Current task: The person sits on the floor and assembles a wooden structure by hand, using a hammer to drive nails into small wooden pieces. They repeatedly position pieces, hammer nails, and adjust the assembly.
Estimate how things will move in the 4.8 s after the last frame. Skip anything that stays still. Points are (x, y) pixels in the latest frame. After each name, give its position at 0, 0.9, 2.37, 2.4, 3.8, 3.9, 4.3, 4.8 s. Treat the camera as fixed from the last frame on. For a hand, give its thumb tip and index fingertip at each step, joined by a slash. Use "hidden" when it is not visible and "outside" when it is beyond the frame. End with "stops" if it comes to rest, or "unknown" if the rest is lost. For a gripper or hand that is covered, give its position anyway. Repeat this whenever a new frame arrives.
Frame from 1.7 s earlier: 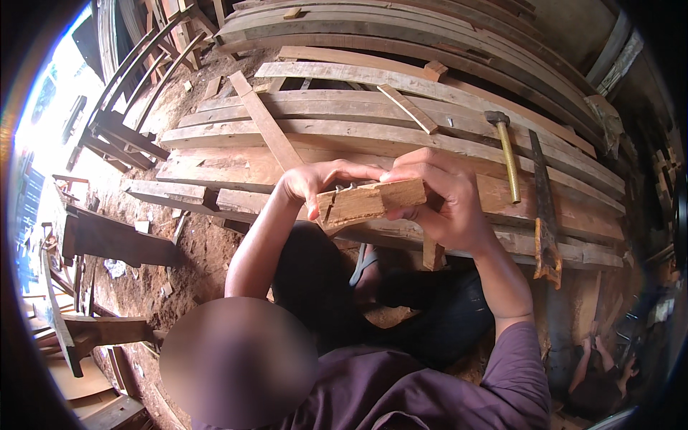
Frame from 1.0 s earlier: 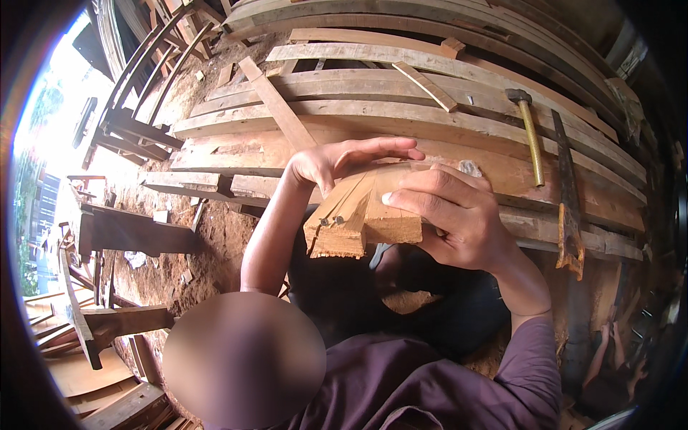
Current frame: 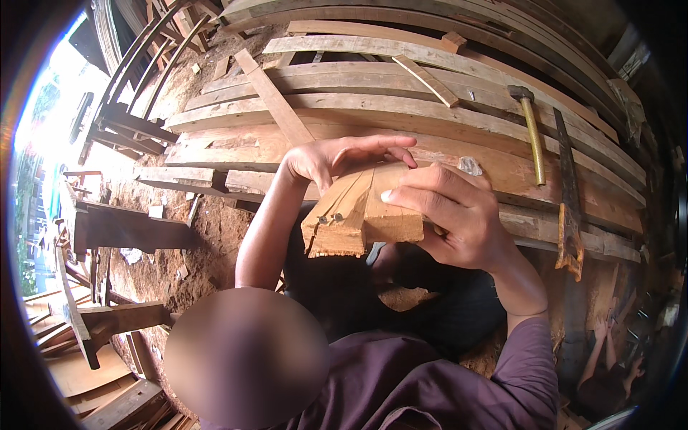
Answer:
joined wooden block assembly: (362, 211) (333, 89) (387, 68) (391, 68) (408, 81) (410, 80) (401, 87) (386, 84)
short wood strip with saw cuts: (464, 175) (511, 160) (484, 96) stops
left hand: (321, 202)/(413, 142) (277, 93)/(343, 88) (384, 58)/(383, 72) (387, 59)/(386, 73) (420, 90)/(406, 87) (420, 91)/(408, 88) (406, 93)/(397, 90) (376, 91)/(380, 81)
right hand: (402, 226)/(388, 198) (551, 112)/(541, 116) (509, 96)/(518, 93) (504, 94)/(512, 89) (424, 103)/(435, 78) (428, 102)/(437, 80) (427, 105)/(433, 82) (408, 117)/(410, 90)

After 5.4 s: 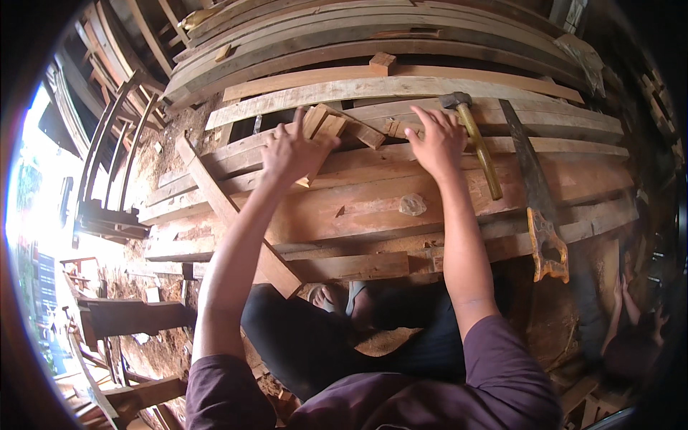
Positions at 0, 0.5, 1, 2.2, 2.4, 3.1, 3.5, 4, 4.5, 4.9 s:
joined wooden block assembly: (318, 138) (319, 140) (317, 142) (320, 154) (314, 155) (290, 158) (304, 164) stops
short wood strip with saw cuts: (409, 130) (414, 103) (418, 123) (354, 112) (337, 119) (326, 136) (324, 136) (320, 134) (319, 132) (340, 128)
left hand: (331, 145)/(294, 110) (322, 158)/(305, 119) (327, 156)/(313, 114) (332, 170)/(319, 137) (331, 172)/(316, 130) (340, 174)/(322, 131) (323, 150)/(312, 117) (334, 144)/(324, 121) (331, 139)/(325, 110) (325, 146)/(336, 116)
right hand: (407, 127)/(413, 110) (418, 114)/(426, 109) (418, 112)/(420, 111) (362, 111)/(371, 93) (339, 119)/(353, 95) (337, 132)/(339, 117) (408, 142)/(408, 129) stops

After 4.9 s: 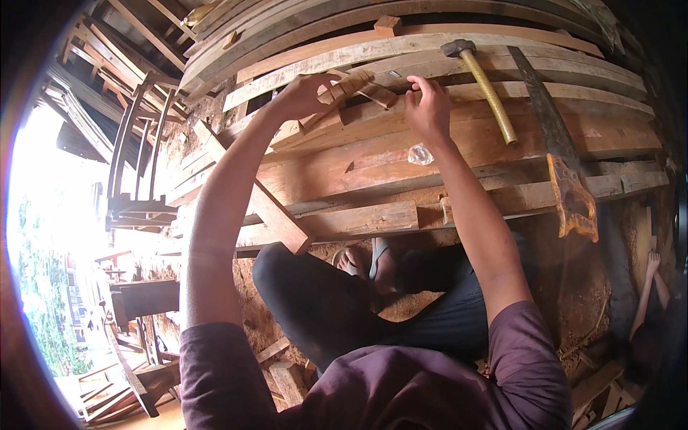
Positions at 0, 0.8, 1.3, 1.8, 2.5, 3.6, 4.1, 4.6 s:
short wood strip with saw cuts: (344, 88) (353, 104) stops
small metal nail: (396, 73) (396, 73) (396, 73) (396, 73) hidden (399, 71) (400, 71) (416, 70)
left hand: (331, 107)/(340, 78) (320, 120)/(335, 90) (319, 133)/(328, 101) (328, 116)/(321, 89) (313, 130)/(314, 121) (319, 126)/(319, 117) (319, 126)/(319, 118) (317, 127)/(314, 120)
right hand: (409, 91)/(409, 77) (392, 105)/(395, 82) (390, 106)/(397, 85) (436, 84)/(437, 72) (403, 70)/(404, 69) (403, 68)/(407, 67) (403, 64)/(408, 64) (420, 71)/(419, 66)

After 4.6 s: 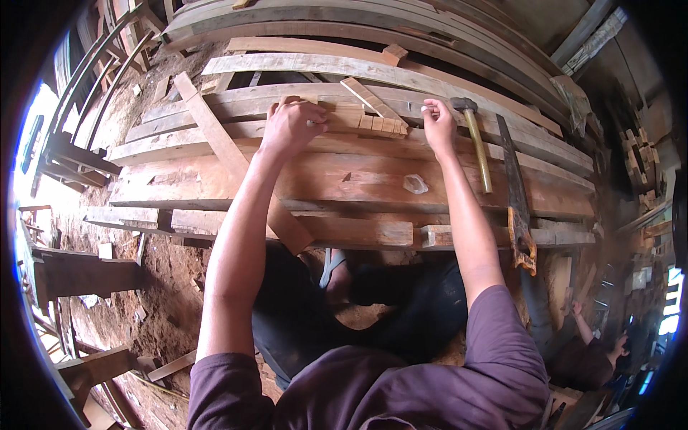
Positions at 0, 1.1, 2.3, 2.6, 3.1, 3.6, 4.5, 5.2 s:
short wood strip with saw cuts: (368, 124) (367, 123) (386, 127) (386, 127) (383, 123) (345, 120) (343, 122) (357, 97)
small metal nail: (425, 110) (408, 97) (320, 110) (320, 113) (318, 115) (322, 116) (321, 116) (295, 103)
left hand: (321, 127)/(320, 119) (320, 126)/(319, 119) (310, 113)/(312, 105) (317, 118)/(315, 110) (317, 117)/(316, 111) (316, 119)/(315, 114) (315, 119)/(312, 114) (299, 108)/(291, 106)
right hand: (423, 110)/(423, 105) (405, 95)/(406, 93) (328, 113)/(327, 108) (326, 112)/(323, 108) (323, 117)/(321, 102) (335, 127)/(336, 98) (336, 132)/(337, 105) (363, 106)/(368, 97)

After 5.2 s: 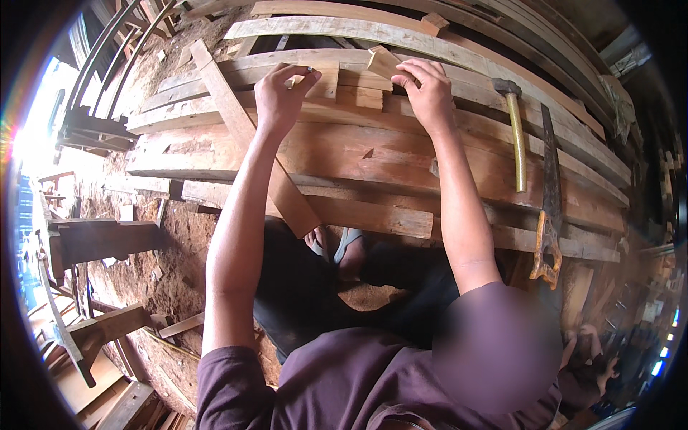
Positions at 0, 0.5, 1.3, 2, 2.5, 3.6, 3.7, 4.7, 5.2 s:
short wood strip with saw cuts: (387, 67) (359, 94) (386, 94) stops
hammer with yellow handle: (517, 129) (517, 129) (517, 129) (518, 116) (414, 114) (396, 117) (397, 112) (395, 108) (428, 81)
small metal nail: (313, 71) (334, 80) (342, 91) (344, 90) (344, 87) (342, 92) (343, 92) (343, 88) (346, 87)
left hand: (319, 76)/(311, 73) (338, 86)/(330, 83) (342, 99)/(338, 93) (351, 96)/(349, 90) (355, 94)/(355, 89) (359, 96)/(358, 92) (360, 96)/(359, 92) (357, 90)/(353, 88) (356, 90)/(355, 87)
right hand: (392, 77)/(399, 67) (370, 101)/(363, 92) (407, 77)/(414, 62) (511, 136)/(520, 125) (428, 162)/(430, 123) (419, 160)/(419, 106) (418, 160)/(419, 106) (413, 151)/(415, 99) (442, 126)/(449, 74)

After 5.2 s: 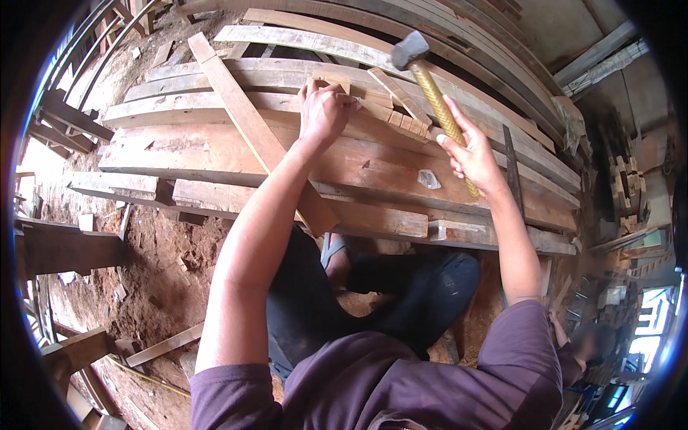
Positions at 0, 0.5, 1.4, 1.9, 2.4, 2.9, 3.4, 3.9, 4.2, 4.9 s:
hammer with yellow handle: (436, 104) (411, 190) (425, 167) (415, 133) (419, 121) (415, 126) (411, 123) (411, 122) (418, 121) (412, 115)
left hand: (356, 105)/(353, 103) (351, 105)/(345, 102) (353, 106)/(346, 101) (351, 115)/(351, 85) (360, 107)/(357, 76) (354, 110)/(349, 101) (350, 112)/(351, 102) (349, 112)/(353, 91) (352, 109)/(353, 78) (352, 110)/(354, 77)
right hand: (439, 141)/(445, 99) (427, 227)/(425, 193) (428, 206)/(432, 170) (419, 173)/(424, 131) (426, 161)/(433, 124) (422, 167)/(427, 128) (419, 164)/(424, 125) (421, 163)/(427, 123) (422, 162)/(429, 121) (424, 159)/(428, 116)

